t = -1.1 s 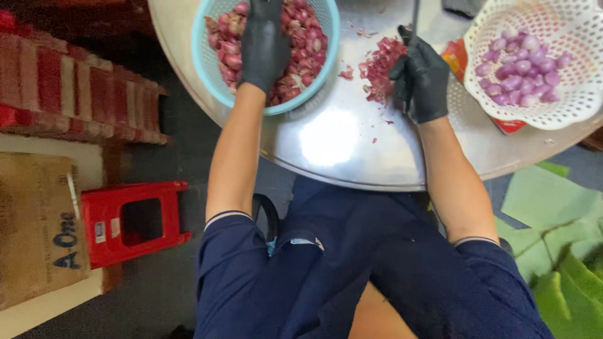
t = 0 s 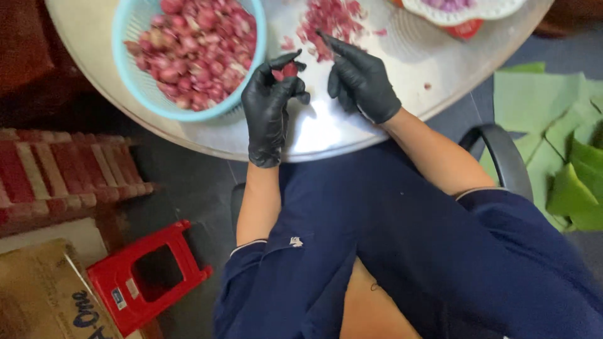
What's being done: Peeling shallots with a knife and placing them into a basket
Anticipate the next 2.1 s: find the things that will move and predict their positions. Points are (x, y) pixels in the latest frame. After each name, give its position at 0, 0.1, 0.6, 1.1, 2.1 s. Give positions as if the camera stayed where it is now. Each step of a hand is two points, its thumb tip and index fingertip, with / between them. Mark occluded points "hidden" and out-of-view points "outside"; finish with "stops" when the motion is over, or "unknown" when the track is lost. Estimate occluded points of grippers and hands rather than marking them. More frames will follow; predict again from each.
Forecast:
small paring knife: (322, 40) (314, 52) (321, 77) (339, 79) (350, 85)
red shallot: (287, 71) (297, 80) (316, 90) (325, 95) (331, 88)
small red shallot clove: hidden hidden hidden (307, 92) (285, 86)
left hand: (296, 78)/(293, 58) (306, 86)/(296, 65) (322, 95)/(313, 82) (314, 90)/(311, 76) (327, 96)/(326, 82)
right hand: (336, 59)/(325, 34) (331, 80)/(322, 52) (333, 98)/(327, 72) (327, 87)/(328, 83) (334, 92)/(334, 86)

